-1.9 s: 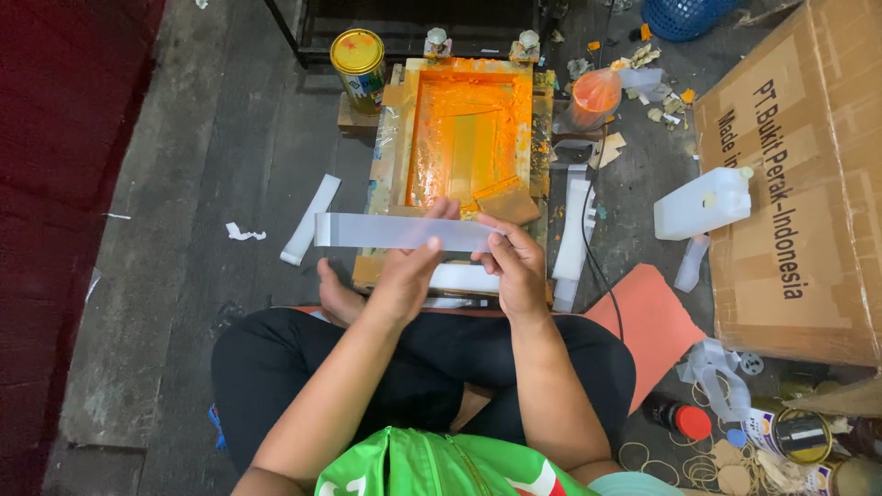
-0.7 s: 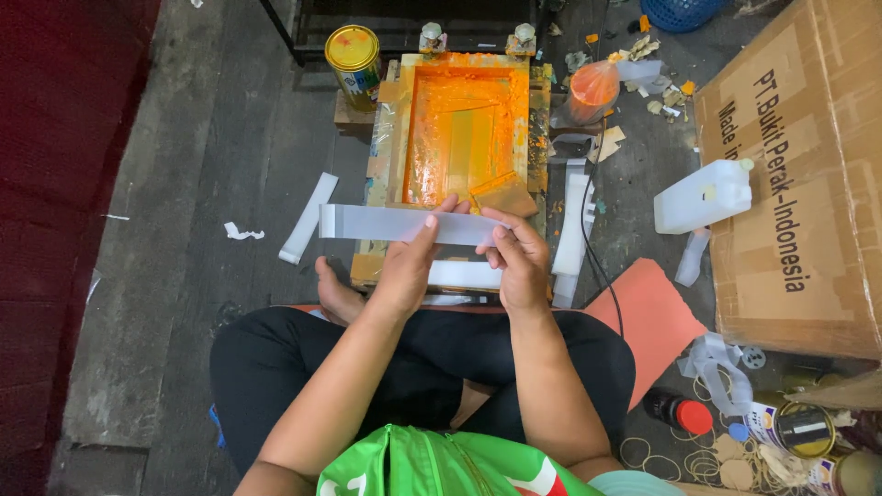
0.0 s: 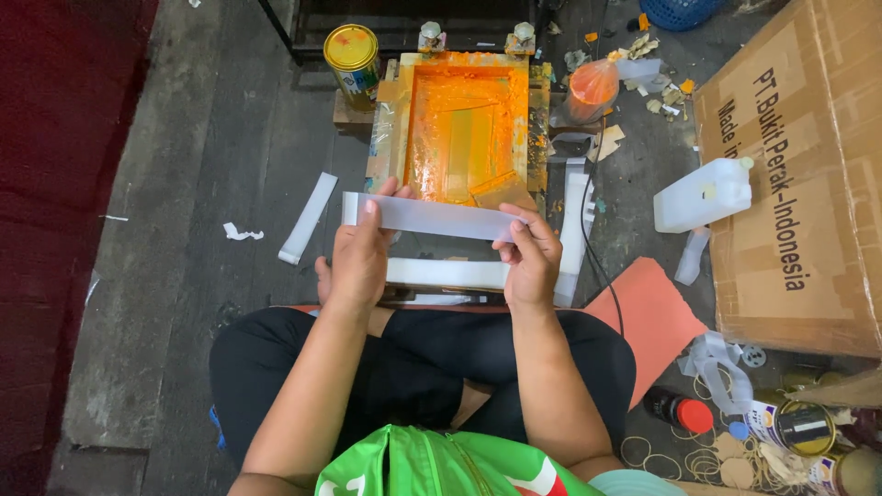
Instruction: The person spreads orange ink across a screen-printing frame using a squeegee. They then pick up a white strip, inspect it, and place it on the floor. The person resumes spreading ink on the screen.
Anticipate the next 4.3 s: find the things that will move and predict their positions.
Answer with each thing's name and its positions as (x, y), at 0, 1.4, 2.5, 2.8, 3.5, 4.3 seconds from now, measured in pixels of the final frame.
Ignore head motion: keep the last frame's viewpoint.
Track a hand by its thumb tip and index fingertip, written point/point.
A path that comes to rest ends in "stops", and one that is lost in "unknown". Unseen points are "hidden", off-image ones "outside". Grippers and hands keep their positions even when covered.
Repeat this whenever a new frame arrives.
translucent white strip: (434, 218) (310, 194) (309, 210) (306, 208) stops
left hand: (373, 201)/(394, 182) (260, 228)/(254, 222) (285, 246)/(286, 251) (285, 244)/(285, 250) (283, 245)/(284, 247) (299, 257)/(281, 241)
right hand: (516, 223)/(508, 204) (369, 175)/(369, 167) (328, 173)/(324, 172) (326, 172)/(325, 169) (327, 187)/(316, 170) (320, 187)/(308, 162)

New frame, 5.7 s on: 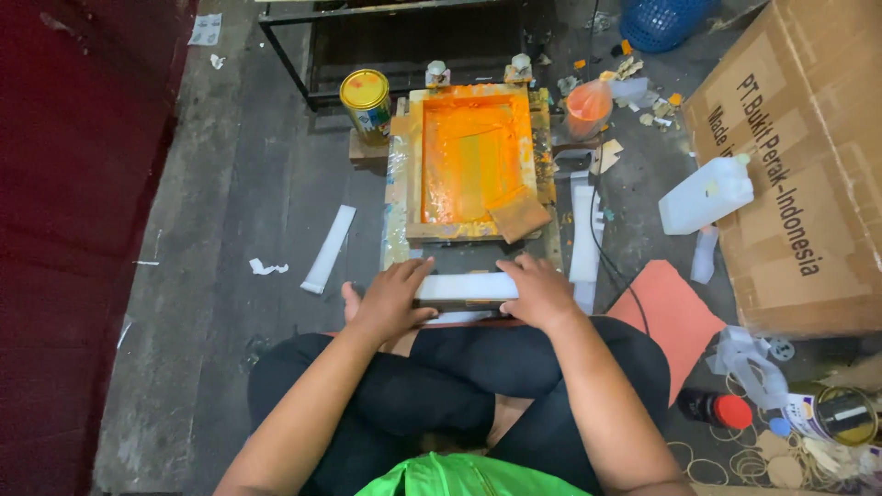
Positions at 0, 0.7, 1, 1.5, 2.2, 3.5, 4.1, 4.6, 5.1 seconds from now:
translucent white strip: hidden hidden hidden hidden (466, 283) (463, 244) (485, 262) (487, 265) (485, 257)
left hand: (434, 312)/(434, 262) (426, 304)/(426, 277) (428, 303)/(426, 278) (422, 303)/(419, 280) (417, 302)/(415, 272) (396, 248)/(404, 248) (429, 267)/(431, 267) (438, 269)/(438, 269) (425, 258)/(426, 261)
right hand: (503, 309)/(498, 266) (511, 298)/(507, 274) (511, 299)/(505, 274) (509, 295)/(506, 274) (511, 293)/(508, 272) (499, 239)/(493, 218) (449, 268)/(441, 249) (446, 266)/(439, 253) (459, 254)/(452, 242)

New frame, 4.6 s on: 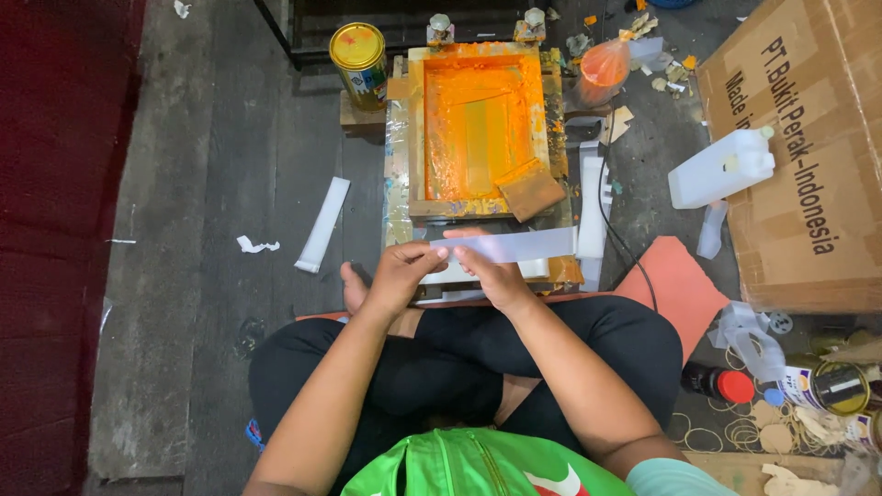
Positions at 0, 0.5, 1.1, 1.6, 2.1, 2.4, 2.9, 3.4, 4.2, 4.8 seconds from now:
translucent white strip: (503, 247) (500, 237) (491, 229) (480, 224) (465, 219) (453, 217) (413, 246) (407, 250) (451, 222) (462, 211)
left hand: (450, 251)/(450, 251) (436, 239)/(437, 242) (422, 233)/(427, 235) (414, 235)/(411, 238) (400, 229)/(396, 234) (379, 229)/(391, 217) (436, 249)/(444, 224) (446, 250)/(437, 240) (413, 228)/(421, 229) (388, 221)/(384, 209)
right hand: (459, 249)/(451, 234) (474, 236)/(464, 221) (490, 227)/(484, 211) (506, 216)/(503, 200) (525, 210)/(520, 193) (516, 217)/(508, 199) (470, 244)/(460, 226) (460, 254)/(451, 234) (514, 222)/(509, 204) (531, 209)/(522, 203)

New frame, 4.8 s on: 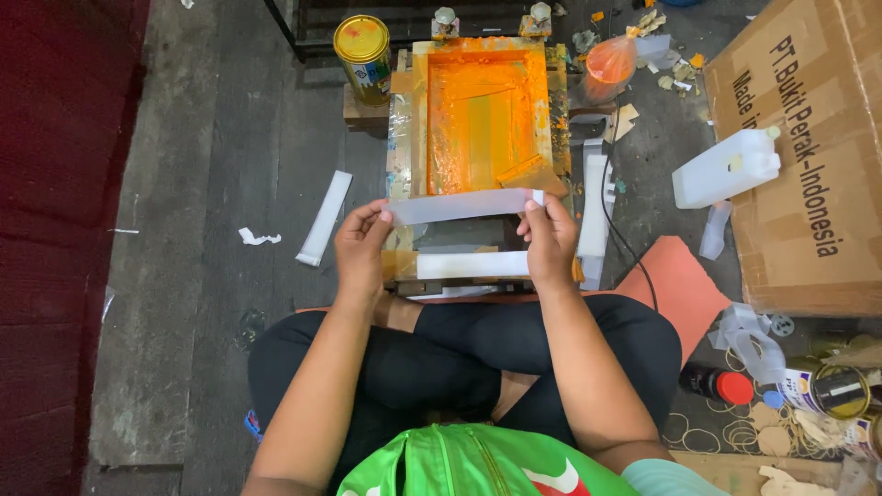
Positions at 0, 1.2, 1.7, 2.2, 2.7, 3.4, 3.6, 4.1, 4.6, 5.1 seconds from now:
translucent white strip: (463, 205) (474, 214) (489, 229) (495, 242) (498, 244) (486, 235) (468, 231) (439, 221) (428, 218) (413, 243)
left hand: (388, 214)/(384, 202) (405, 227)/(396, 213) (415, 236)/(405, 225) (448, 259)/(439, 245) (443, 256)/(435, 242) (413, 238)/(405, 229) (397, 232)/(387, 225) (370, 222)/(350, 218) (393, 226)/(403, 204) (438, 241)/(436, 219)
right hand: (533, 205)/(523, 199) (526, 210)/(543, 183) (477, 238)/(473, 209) (453, 249)/(441, 233) (457, 245)/(447, 233) (482, 227)/(470, 216) (488, 224)/(477, 210) (495, 217)/(488, 202) (489, 222)/(480, 206) (460, 241)/(450, 224)

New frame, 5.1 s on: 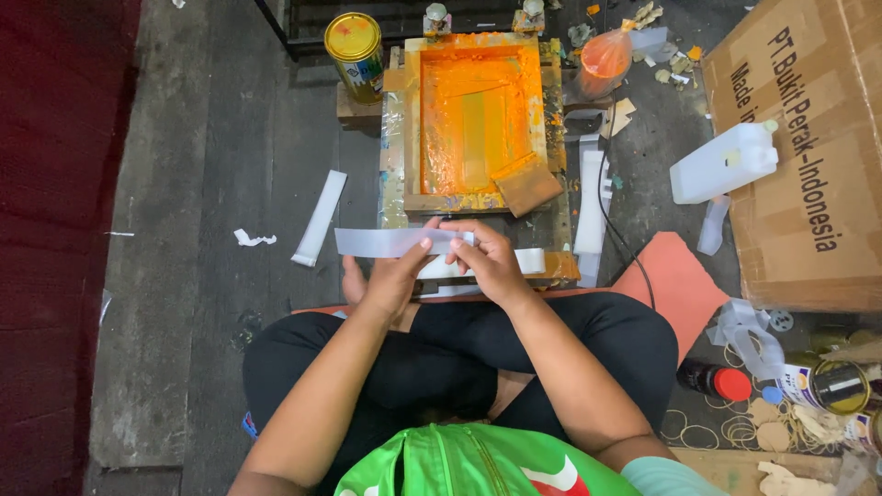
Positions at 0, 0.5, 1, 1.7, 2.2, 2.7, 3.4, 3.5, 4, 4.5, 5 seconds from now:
translucent white strip: (405, 242) (408, 248) (406, 238) (433, 223) (453, 212) (438, 208) (423, 219) (426, 223) (439, 220) (446, 249) (439, 254)
left hand: (430, 240)/(428, 217) (443, 245)/(435, 241) (424, 232)/(410, 226) (392, 225)/(382, 231) (379, 212)/(392, 209) (403, 223)/(406, 216) (412, 221)/(411, 210) (413, 223)/(412, 212) (433, 248)/(431, 222) (436, 266)/(436, 240) (432, 269)/(431, 244)
right hand: (452, 240)/(442, 223) (446, 250)/(436, 231) (463, 236)/(454, 219) (495, 218)/(491, 201) (517, 209)/(512, 193) (499, 216)/(498, 202) (428, 281)/(429, 281) (426, 284)/(428, 287) (439, 270)/(448, 276) (470, 237)/(466, 224) (479, 237)/(471, 211)

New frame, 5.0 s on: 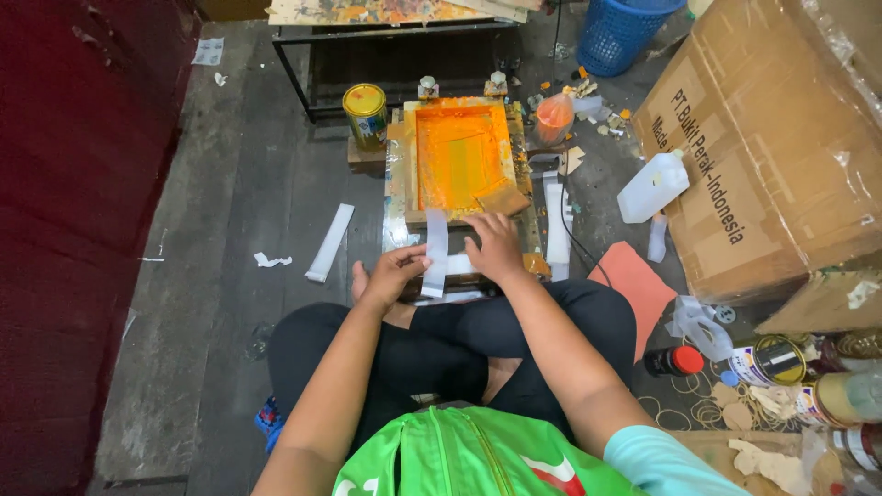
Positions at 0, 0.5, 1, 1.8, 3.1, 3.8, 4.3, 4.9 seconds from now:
translucent white strip: (436, 252) (440, 254) (443, 252) (453, 240) (456, 204) stops
orange-inked screen-printing frame: (459, 157) (459, 157) (459, 160) (462, 131) stops
wooden squeegee: (503, 201) (509, 191) (503, 201) (510, 151) (511, 135) (511, 137) (512, 137) (510, 146)
left hand: (430, 263)/(429, 246) (435, 264)/(433, 247) (436, 266)/(432, 247) (444, 264)/(442, 247) (476, 251)/(461, 232) (477, 248)/(462, 235) (477, 249)/(465, 235) (476, 247)/(468, 228)
right hand: (468, 238)/(461, 216) (492, 229)/(479, 194) (496, 225)/(488, 189) (493, 184)/(488, 169) (496, 167)/(488, 149) (497, 168)/(488, 150) (498, 169)/(489, 151) (492, 180)/(490, 155)

